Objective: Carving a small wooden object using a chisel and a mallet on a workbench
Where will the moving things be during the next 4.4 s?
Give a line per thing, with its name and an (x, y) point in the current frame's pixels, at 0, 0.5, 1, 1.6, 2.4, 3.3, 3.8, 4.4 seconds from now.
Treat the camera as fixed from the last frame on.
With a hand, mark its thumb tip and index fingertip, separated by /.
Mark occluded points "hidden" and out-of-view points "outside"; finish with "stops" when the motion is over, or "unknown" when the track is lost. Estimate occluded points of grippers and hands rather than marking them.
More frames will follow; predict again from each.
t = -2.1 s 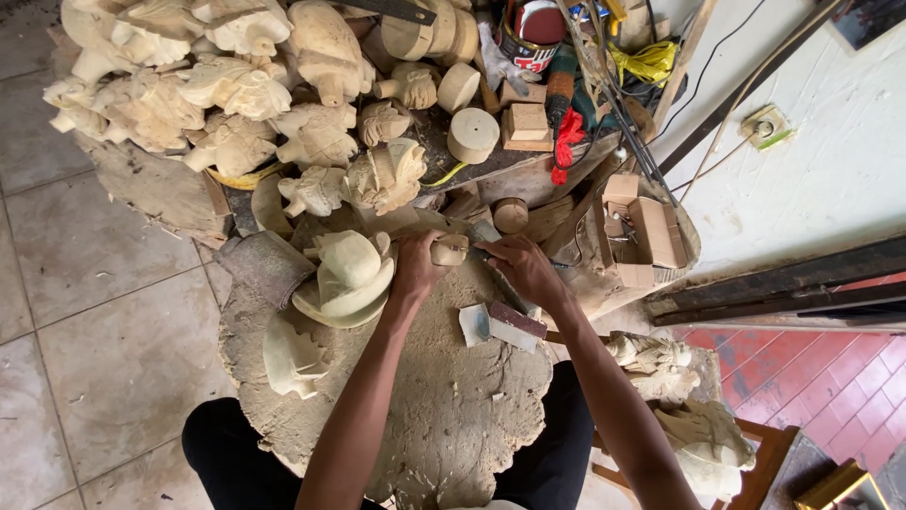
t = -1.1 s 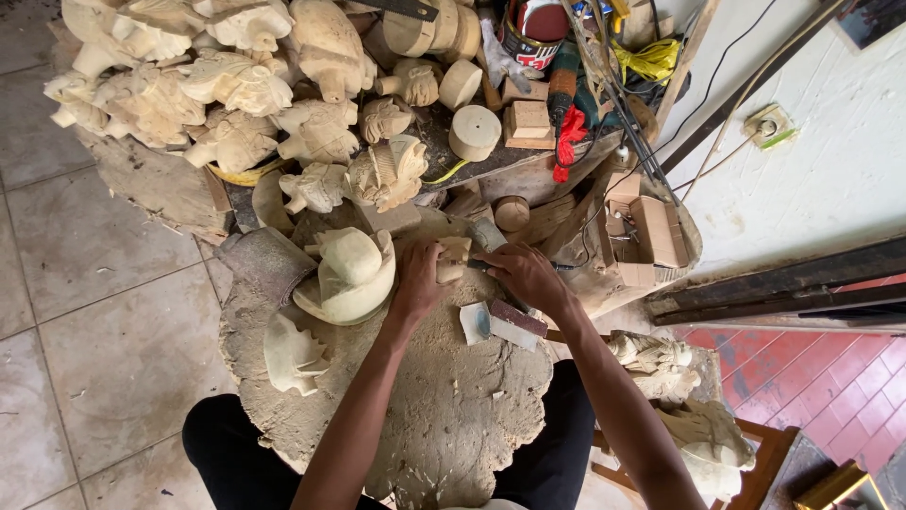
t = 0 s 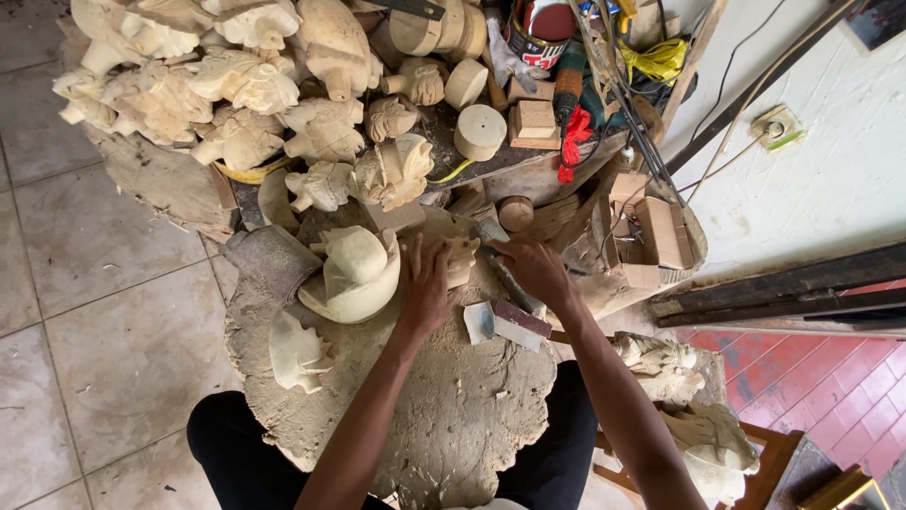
black corded rotary carving tool: (521, 259) (516, 260) (518, 258) (510, 266) (515, 269) (519, 272) (521, 275) (509, 282)
left hand: (467, 289)/(451, 245) (467, 282)/(451, 248) (466, 279)/(445, 240) (470, 287)/(440, 235) stops
right hand: (497, 261)/(488, 247) (493, 260)/(481, 247) (492, 258)/(484, 245) (482, 270)/(474, 258) (487, 270)/(478, 261) (496, 275)/(481, 257) (498, 276)/(484, 259) (484, 282)/(473, 265)

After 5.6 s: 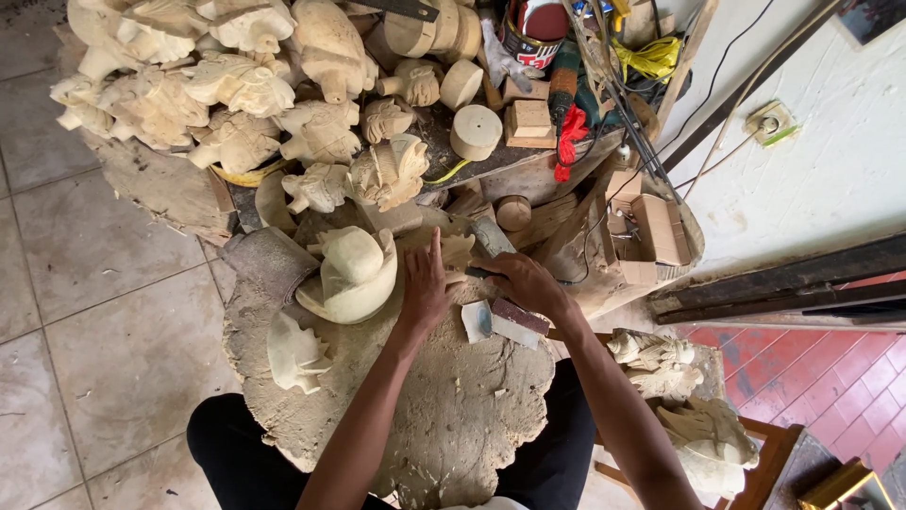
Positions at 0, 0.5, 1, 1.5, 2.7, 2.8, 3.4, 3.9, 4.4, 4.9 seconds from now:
black corded rotary carving tool: (508, 278) (500, 251) (499, 227) (497, 226) (504, 231) (507, 237) (524, 251) (524, 264) (521, 276) (518, 277)
right hand: (484, 280)/(474, 265) (479, 255)/(468, 248) (476, 248)/(472, 242) (474, 246)/(476, 247) (481, 248)/(474, 245) (485, 254)/(475, 250) (498, 253)/(487, 239) (496, 264)/(488, 248) stops

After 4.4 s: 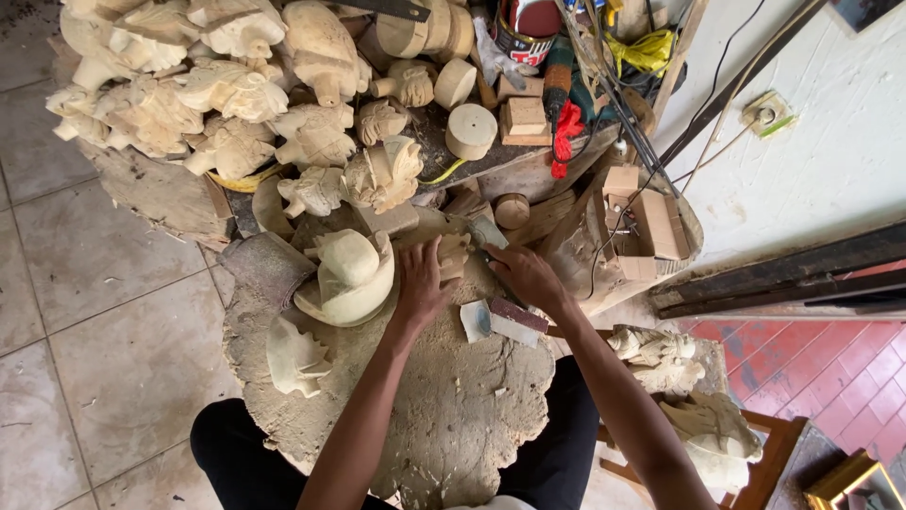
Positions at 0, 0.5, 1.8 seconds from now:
right hand: (490, 262)/(482, 246) (492, 265)/(485, 247) (509, 268)/(506, 231)

